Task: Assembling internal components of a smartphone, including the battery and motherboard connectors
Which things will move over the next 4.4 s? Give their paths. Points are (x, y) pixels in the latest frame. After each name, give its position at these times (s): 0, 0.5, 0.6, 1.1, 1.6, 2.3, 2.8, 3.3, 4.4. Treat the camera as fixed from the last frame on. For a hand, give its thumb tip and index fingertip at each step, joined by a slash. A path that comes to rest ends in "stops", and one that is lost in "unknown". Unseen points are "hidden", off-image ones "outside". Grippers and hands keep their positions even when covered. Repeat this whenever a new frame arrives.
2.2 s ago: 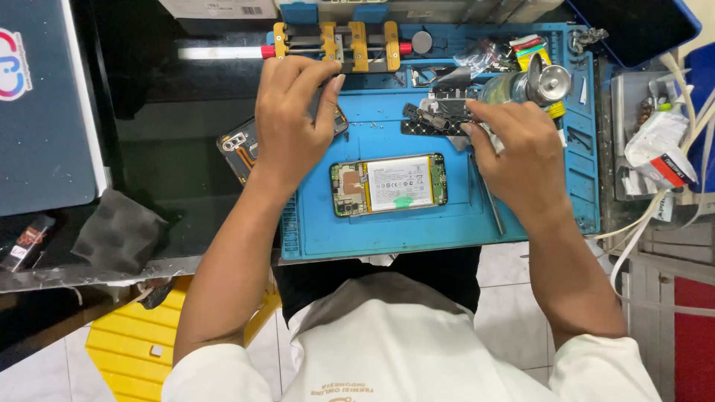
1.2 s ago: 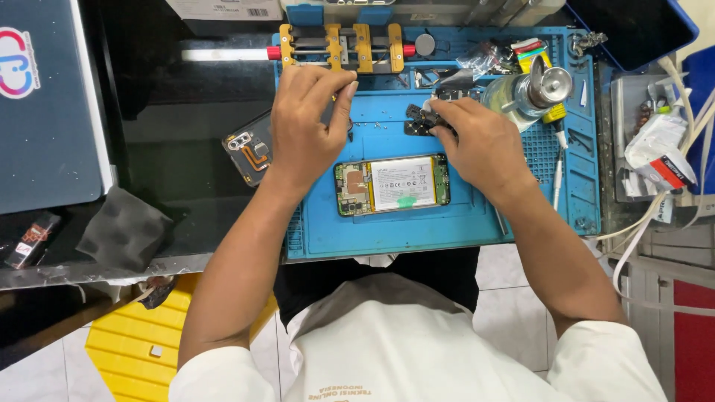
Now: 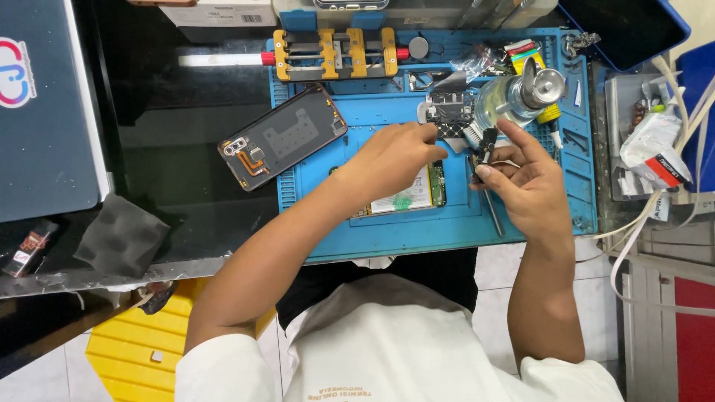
small black speaker module: (485, 154) (474, 157) (472, 155) (467, 155) hidden hidden hidden hidden hidden
left hand: (418, 160)/(435, 157) (410, 161)/(428, 160) stops
right hand: (484, 169)/(503, 121) (473, 174)/(496, 128) (470, 172)/(491, 130) (462, 167)/(472, 139) (448, 158)/(443, 150) stops

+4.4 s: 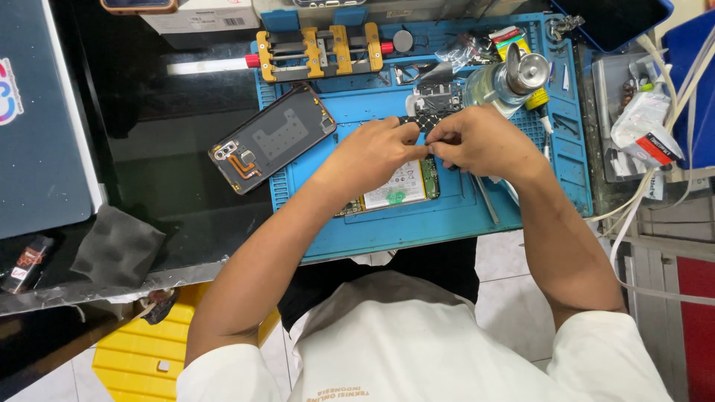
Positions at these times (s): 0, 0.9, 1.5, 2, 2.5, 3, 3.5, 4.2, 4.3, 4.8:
small black speaker module: hidden hidden hidden (439, 149) (440, 149) (453, 165) (452, 162) (445, 161) (448, 161) (457, 161)
left hand: (399, 153)/(423, 155) (399, 151)/(423, 153) (393, 150)/(417, 151) (396, 143)/(416, 144) (402, 124)/(421, 129) (403, 119)/(422, 125) (396, 123)/(426, 123) (348, 185)/(369, 172) (350, 186)/(371, 173) (352, 192)/(372, 178)
right hand: (439, 151)/(431, 145) (437, 151)/(432, 145) (438, 150)/(430, 147) (461, 141)/(452, 130) (447, 165)/(445, 137) (463, 159)/(449, 157) (455, 174)/(451, 140) (447, 178)/(443, 137) (447, 176)/(444, 131) (460, 165)/(469, 138)

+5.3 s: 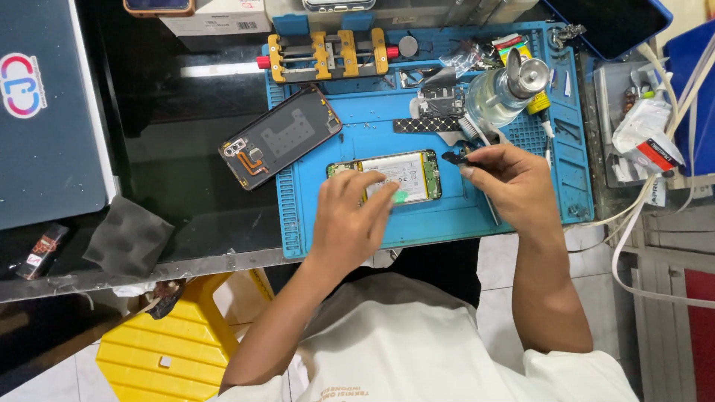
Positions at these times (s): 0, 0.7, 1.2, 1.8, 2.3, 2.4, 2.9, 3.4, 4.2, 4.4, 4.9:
small black speaker module: (460, 161) (476, 152) (469, 157) (442, 167) (437, 169) (436, 170) (433, 173) stops
left hand: (385, 197)/(397, 187) (444, 218)/(430, 191) (441, 221)/(430, 190) (417, 211)/(409, 182) (409, 208)/(403, 181) (410, 208)/(403, 179) (410, 208)/(402, 182) (410, 208)/(402, 181) (425, 217)/(421, 188) (435, 221)/(435, 190) (430, 216)/(435, 190)
right hand: (463, 173)/(468, 155) (471, 164)/(481, 124) (466, 155)/(476, 125) (442, 168)/(442, 136) (438, 167)/(437, 138) (437, 170)/(436, 141) (436, 173)/(433, 145) (437, 173)/(431, 147) (454, 182)/(431, 170) (462, 181)/(439, 161) (467, 191)/(445, 175)

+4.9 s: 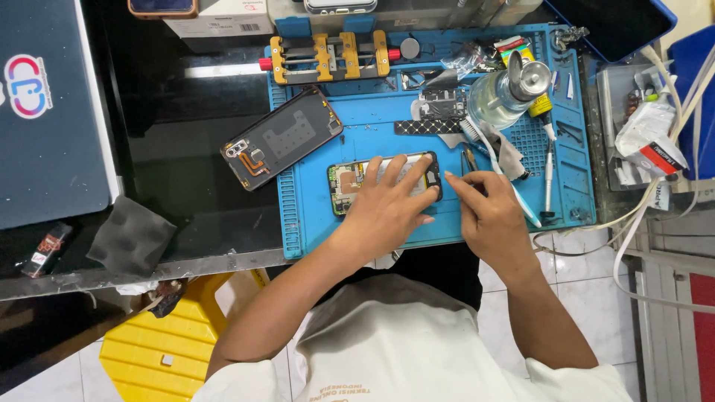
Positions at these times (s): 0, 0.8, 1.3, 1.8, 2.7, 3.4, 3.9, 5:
white and teal toothbrush: (499, 172) (499, 172) (499, 172) (499, 172) (499, 172) (499, 172) (499, 172) (487, 130)
thin white-handled tool: (549, 179) (549, 179) (549, 179) (549, 179) (549, 179) (549, 179) (549, 179) (569, 180)
left hand: (430, 217)/(435, 192) (426, 217)/(435, 193) (412, 196)/(426, 183) (409, 193)/(428, 179) (410, 196)/(427, 180) (419, 194)/(428, 184) (421, 200)/(432, 186) (451, 224)/(433, 187)
right hand: (468, 192)/(445, 176) (472, 188)/(437, 168) (470, 207)/(435, 192) (472, 197)/(442, 181) (463, 196)/(440, 183) (484, 185)/(468, 166) (490, 186)/(489, 171) (486, 155)/(492, 145)

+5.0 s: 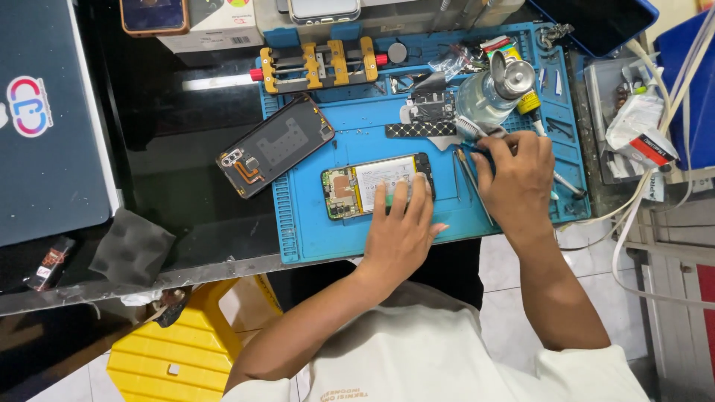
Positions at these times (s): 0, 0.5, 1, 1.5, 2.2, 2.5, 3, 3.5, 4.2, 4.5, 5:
blue precision screwdriver: hidden hidden hidden hidden (505, 160) (493, 153) (480, 144) (430, 86) (399, 83) (403, 82) (460, 124)
black patterned strip: (420, 130) (424, 131) (434, 117) (414, 102) stops
black motherboard cover plate: (433, 106) (434, 104) (436, 98) (432, 88) stops
flat silver pry tool: (429, 126) (435, 130) (441, 130) (450, 129) (416, 122) stops
white and teal toothbrush: (474, 131) (514, 166) (532, 160) (503, 160) (517, 174) stops
thin white-handled tool: (559, 176) (562, 179) (566, 176) (562, 171) (556, 162) stops
left hand: (446, 224)/(427, 188) (444, 224)/(426, 188) (442, 223)/(426, 188) (443, 222)/(425, 184) (444, 226)/(426, 189) (451, 225)/(425, 187) (427, 201)/(424, 188) (454, 219)/(427, 183) (450, 220)/(423, 193) stops
right hand: (478, 154)/(484, 145) (481, 153)/(493, 150) (491, 144)/(497, 137) (527, 146)/(522, 122) (492, 161)/(484, 146) (480, 146)/(469, 134) (473, 134)/(452, 135) (405, 99)/(422, 80) (377, 106)/(413, 36) (384, 100)/(423, 31) (428, 142)/(487, 79)

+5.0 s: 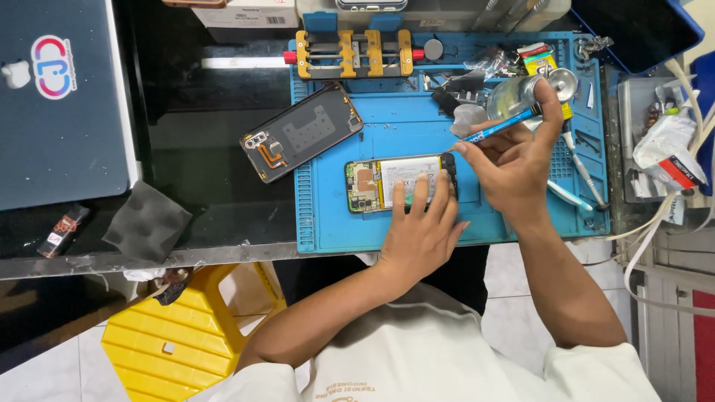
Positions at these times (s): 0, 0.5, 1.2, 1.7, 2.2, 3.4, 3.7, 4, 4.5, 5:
blue precision screwdriver: (495, 130) (504, 138) (500, 137) (475, 140) (466, 135) (474, 127) stops
right hand: (459, 144)/(531, 86) (467, 144)/(541, 106) (467, 143)/(545, 105) (450, 153)/(494, 110) (445, 147)/(469, 107) (449, 139)/(478, 101) (446, 140)/(476, 100) (450, 146)/(476, 104) (447, 149)/(467, 105) (453, 142)/(475, 106)

